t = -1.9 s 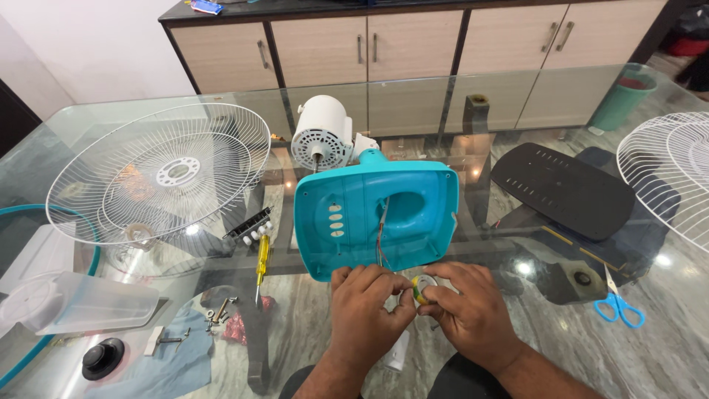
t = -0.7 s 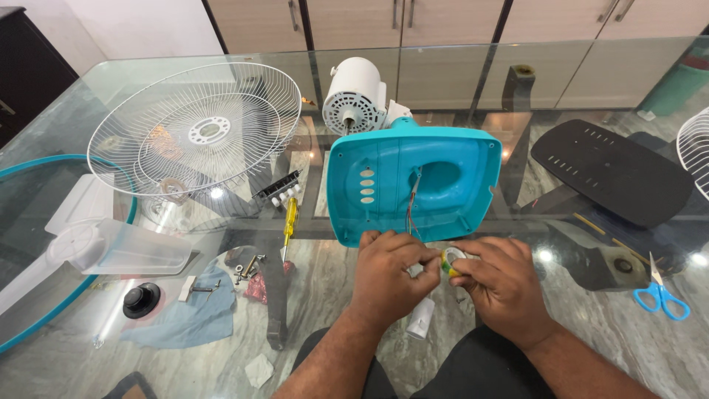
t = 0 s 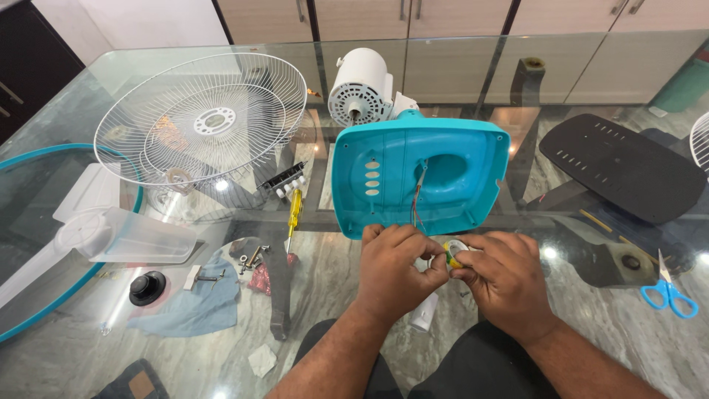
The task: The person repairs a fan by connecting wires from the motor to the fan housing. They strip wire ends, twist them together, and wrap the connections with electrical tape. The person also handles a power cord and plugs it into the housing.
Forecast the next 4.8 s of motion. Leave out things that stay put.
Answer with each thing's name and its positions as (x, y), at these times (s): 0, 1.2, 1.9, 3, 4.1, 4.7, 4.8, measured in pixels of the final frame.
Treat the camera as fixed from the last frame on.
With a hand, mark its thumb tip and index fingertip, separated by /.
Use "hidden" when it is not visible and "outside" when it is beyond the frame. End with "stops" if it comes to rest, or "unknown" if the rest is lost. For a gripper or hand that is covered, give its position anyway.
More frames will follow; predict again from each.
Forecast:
left hand: (440, 254)/(434, 259) (459, 265)/(451, 248) (462, 271)/(461, 258) (462, 270)/(455, 266) (465, 274)/(451, 266) (460, 264)/(449, 244) (457, 263)/(448, 232)
right hand: (448, 273)/(457, 256) (471, 255)/(464, 237) (472, 267)/(467, 247) (462, 263)/(471, 260) stops

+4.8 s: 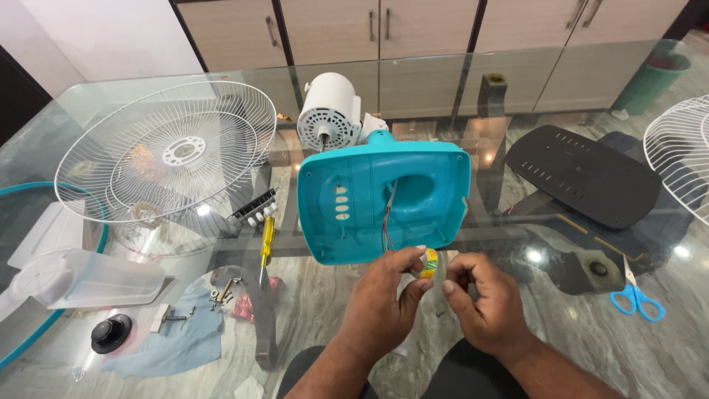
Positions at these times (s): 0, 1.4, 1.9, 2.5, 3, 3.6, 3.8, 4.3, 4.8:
yellow-green tape roll: (428, 263) (418, 268) (419, 268) (428, 268) (428, 274) (431, 278) (435, 271) (423, 269) (424, 273)
left hand: (432, 281)/(421, 251) (406, 269)/(399, 274) (402, 264)/(399, 263) (419, 274)/(417, 264) (420, 273)/(424, 268) (416, 273)/(424, 267) (425, 280)/(423, 271) (433, 290)/(421, 261) (430, 297)/(426, 261)
right hand: (443, 282)/(449, 272) (420, 280)/(416, 265) (424, 282)/(421, 266) (436, 283)/(432, 262) (443, 283)/(434, 276) (450, 281)/(431, 272) (445, 283)/(435, 256) (437, 276)/(435, 263) (436, 281)/(441, 278)

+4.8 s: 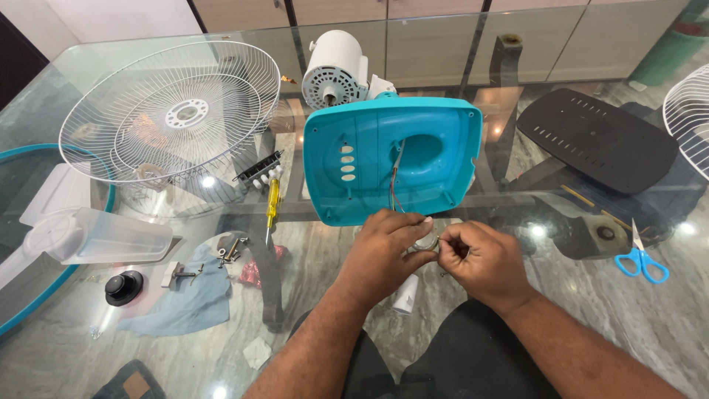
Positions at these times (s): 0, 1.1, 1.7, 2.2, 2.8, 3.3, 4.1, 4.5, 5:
left hand: (433, 259)/(429, 224) (436, 264)/(438, 230) (436, 252)/(440, 226) (424, 238)/(425, 225) (424, 241)/(419, 236) (420, 238)/(411, 235) (427, 245)/(427, 230) (423, 242)/(423, 235) (423, 244)/(420, 238)
right hand: (439, 245)/(444, 241) (446, 247)/(439, 232) (450, 240)/(446, 215) (435, 252)/(436, 238) (430, 253)/(434, 239) (429, 256)/(432, 243) stops

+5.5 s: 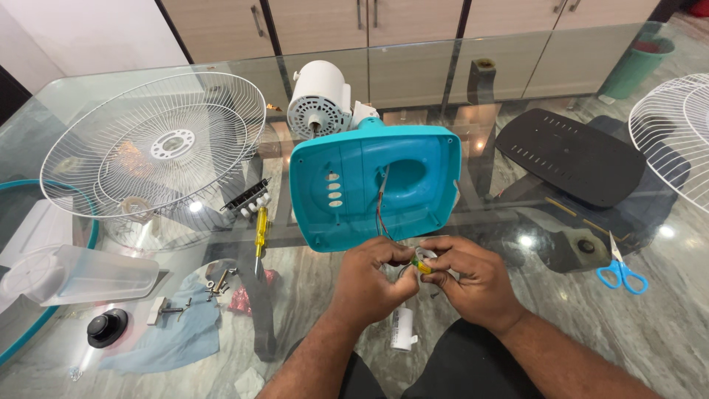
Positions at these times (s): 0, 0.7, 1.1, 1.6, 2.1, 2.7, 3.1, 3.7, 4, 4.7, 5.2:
white cylindrical capacitor: (402, 329) (402, 333) (402, 334) (400, 332) (396, 332) (395, 332) (394, 332) (391, 338) stops
left hand: (412, 271)/(410, 259) (408, 266)/(409, 264) (418, 264)/(415, 254) (415, 266)/(407, 262) (401, 257)/(399, 247) (412, 266)/(405, 263) (404, 262)/(402, 244) (409, 273)/(407, 269) (408, 273)/(406, 268) (405, 266)/(405, 267) (411, 262)/(408, 254)

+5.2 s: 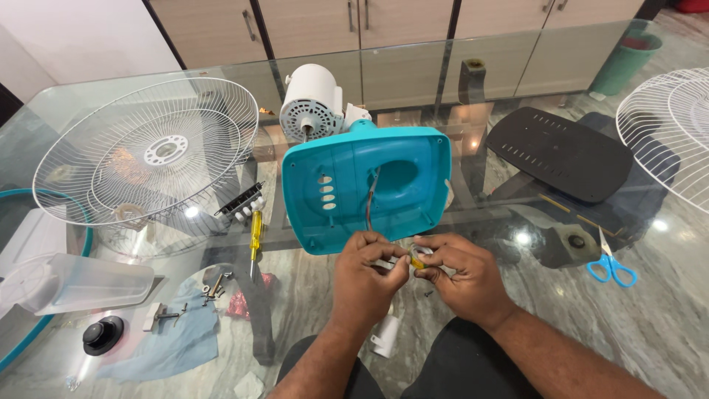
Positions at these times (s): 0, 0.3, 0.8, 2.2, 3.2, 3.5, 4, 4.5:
yellow-green tape roll: (420, 258) (420, 259) (419, 259) (418, 266) (423, 268) (426, 265) (443, 272) (432, 281)
bundle of coloured motor wires: (369, 208) (372, 209) (378, 211) (380, 215) stops
left hand: (407, 261)/(404, 254) (407, 261)/(400, 257) (414, 266)/(414, 244) (406, 271)/(411, 262) (416, 273)/(415, 263) (422, 269)/(418, 246) (433, 280)/(430, 271) (421, 279)/(415, 276)
right hand: (418, 270)/(419, 264) (419, 273)/(420, 267) (424, 268)/(421, 256) (433, 266)/(417, 273) (434, 266)/(419, 271) (436, 276)/(430, 268) (443, 290)/(442, 276) (436, 296)/(437, 290)

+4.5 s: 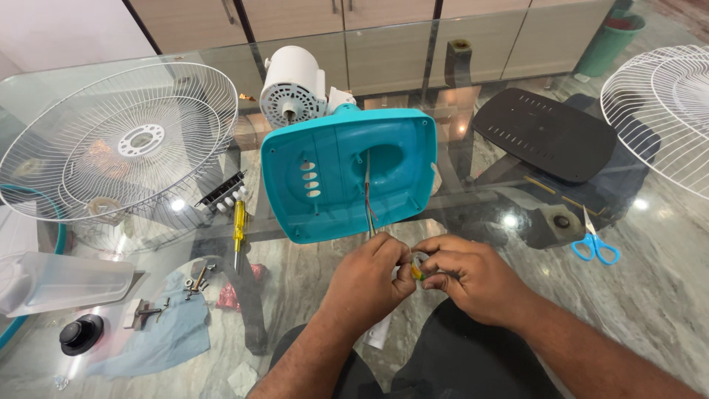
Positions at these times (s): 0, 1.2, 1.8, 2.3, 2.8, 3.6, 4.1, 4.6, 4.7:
yellow-green tape roll: (419, 267) (402, 264) (401, 265) (397, 253) stops
left hand: (408, 266)/(402, 263) (411, 279)/(407, 242) (407, 275)/(408, 253) (403, 263)/(398, 239) (410, 270)/(402, 244) (409, 272)/(408, 233) (411, 276)/(408, 241) stops
right hand: (423, 282)/(423, 276) (419, 272)/(410, 262) (419, 271)/(413, 270) (415, 266)/(416, 261) (420, 262)/(419, 264) (411, 266)/(411, 250) (409, 264)/(413, 262) stops

